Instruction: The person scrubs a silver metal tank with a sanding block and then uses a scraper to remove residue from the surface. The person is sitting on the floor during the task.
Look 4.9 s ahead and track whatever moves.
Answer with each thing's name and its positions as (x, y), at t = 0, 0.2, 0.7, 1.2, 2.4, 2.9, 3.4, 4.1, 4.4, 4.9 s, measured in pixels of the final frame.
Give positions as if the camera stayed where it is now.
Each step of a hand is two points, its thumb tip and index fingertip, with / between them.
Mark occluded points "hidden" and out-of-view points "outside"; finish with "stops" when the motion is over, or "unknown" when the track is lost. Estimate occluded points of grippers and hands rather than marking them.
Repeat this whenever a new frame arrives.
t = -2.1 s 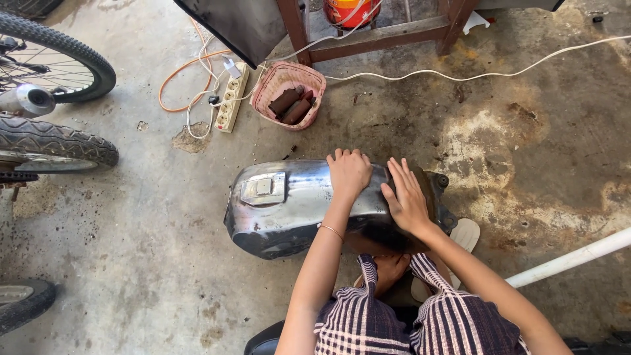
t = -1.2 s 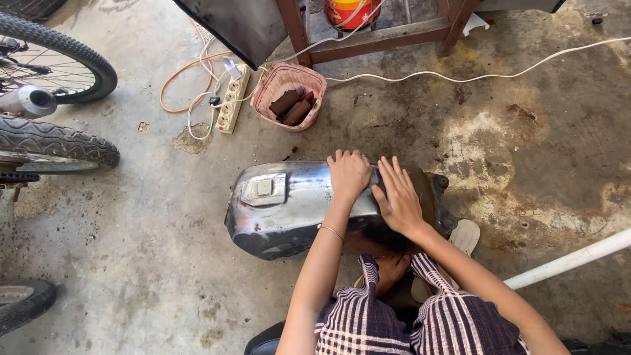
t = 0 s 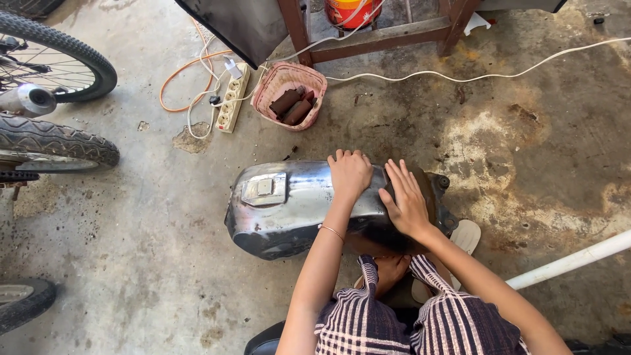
right hand: (379, 190)/(385, 163) (378, 163)/(383, 152) (378, 156)/(380, 150) (374, 175)/(381, 156) (386, 171)/(391, 156) (382, 151)/(380, 147) (395, 183)/(398, 163) (378, 146)/(377, 146) (390, 169)/(392, 153) (390, 166)/(390, 151)

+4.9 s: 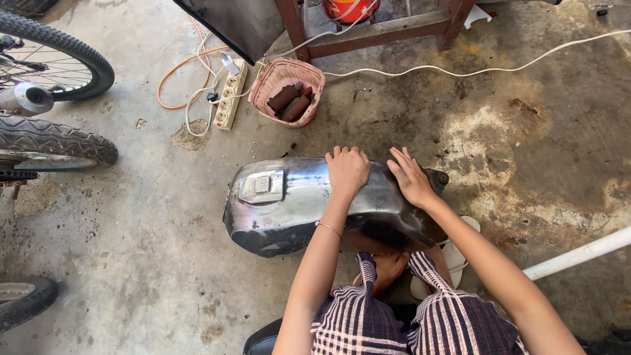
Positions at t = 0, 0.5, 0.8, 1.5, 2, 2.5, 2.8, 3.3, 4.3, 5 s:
right hand: (389, 163)/(389, 148) (387, 145)/(386, 143) (395, 163)/(396, 151) (387, 147)/(384, 142) (400, 165)/(401, 150) (397, 167)/(398, 151) (385, 147)/(381, 143) (398, 172)/(398, 154) (391, 150)/(388, 145) (399, 183)/(402, 161)

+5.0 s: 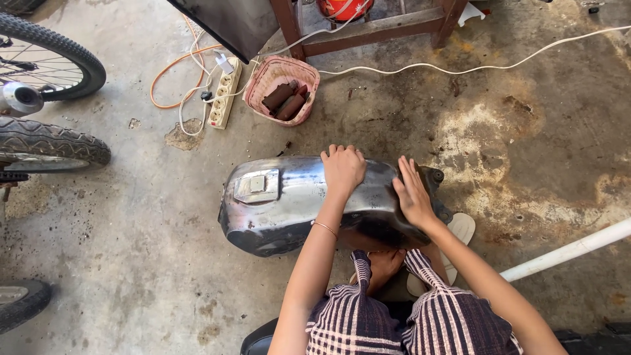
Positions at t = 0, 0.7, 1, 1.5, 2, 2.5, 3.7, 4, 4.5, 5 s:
right hand: (394, 179)/(397, 157) (390, 151)/(387, 143) (403, 175)/(397, 156) (389, 150)/(383, 141) (392, 149)/(385, 141) (402, 172)/(399, 154) (399, 175)/(398, 155) (385, 151)/(382, 139) (390, 152)/(387, 142) (396, 169)/(394, 149)

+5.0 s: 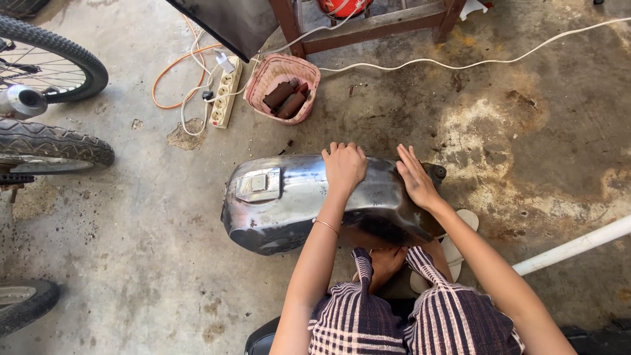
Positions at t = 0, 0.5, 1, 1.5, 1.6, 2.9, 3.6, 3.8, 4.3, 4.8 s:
left hand: (358, 149)/(354, 154) (357, 149)/(354, 154) (358, 148)/(354, 153) (358, 149)/(354, 154) (358, 149)/(354, 153) (357, 149)/(353, 153) (360, 149)/(355, 154) (360, 149)/(355, 153) (360, 149)/(356, 153) (387, 154)/(381, 153)
right hand: (398, 165)/(397, 145) (389, 142)/(382, 138) (406, 178)/(405, 155) (388, 147)/(384, 134) (385, 142)/(379, 136) (369, 139)/(366, 139) (387, 157)/(387, 144) (383, 143)/(378, 140) (396, 185)/(402, 158) (398, 167)/(400, 149)

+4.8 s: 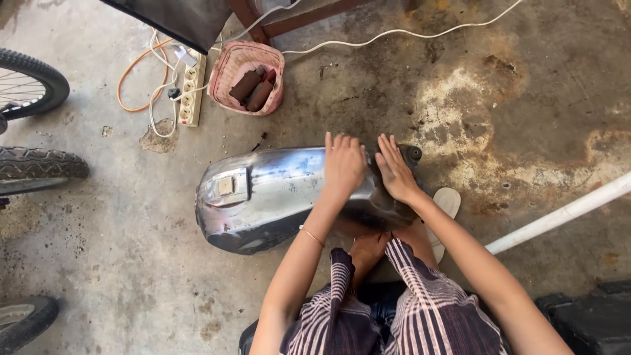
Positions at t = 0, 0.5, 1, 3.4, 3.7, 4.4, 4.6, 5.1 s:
brown sandpaper sheet: hidden (377, 154) (379, 152) (278, 65) (281, 64) (293, 67) (303, 73) (359, 120)
green-handled metal scraper: hidden hidden hidden hidden hidden hidden (395, 50) (432, 171)
left hand: (362, 146)/(356, 144) (360, 152)/(358, 138) (363, 150)/(362, 140) (275, 67)/(271, 66) (277, 66)/(275, 66) (282, 75)/(281, 73) (293, 80)/(295, 77) (356, 117)/(355, 117)
right hand: (377, 157)/(378, 135) (376, 123)/(373, 115) (400, 172)/(383, 149) unknown

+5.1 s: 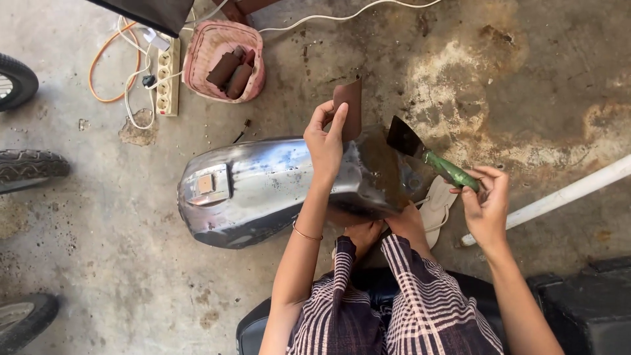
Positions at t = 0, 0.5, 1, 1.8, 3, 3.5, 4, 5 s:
brown sandpaper sheet: (348, 108) (356, 118) (354, 118) (351, 117) (355, 115) (354, 109) stops
green-handled metal scraper: (431, 158) (426, 172) (425, 193) (424, 181) (417, 173) (422, 171) (414, 145) (423, 167)
left hand: (344, 106)/(343, 104) (352, 117)/(350, 118) (351, 119)/(342, 126) (352, 120)/(342, 127) (355, 115)/(346, 123) (355, 112)/(346, 122) (353, 108)/(344, 116) (354, 107)/(347, 117)
right hand: (466, 186)/(478, 166) (437, 190)/(439, 181) (433, 212)/(434, 190) (430, 199)/(433, 182) (421, 190)/(425, 170) (426, 190)/(435, 169) (417, 161)/(427, 142) (424, 187)/(442, 188)

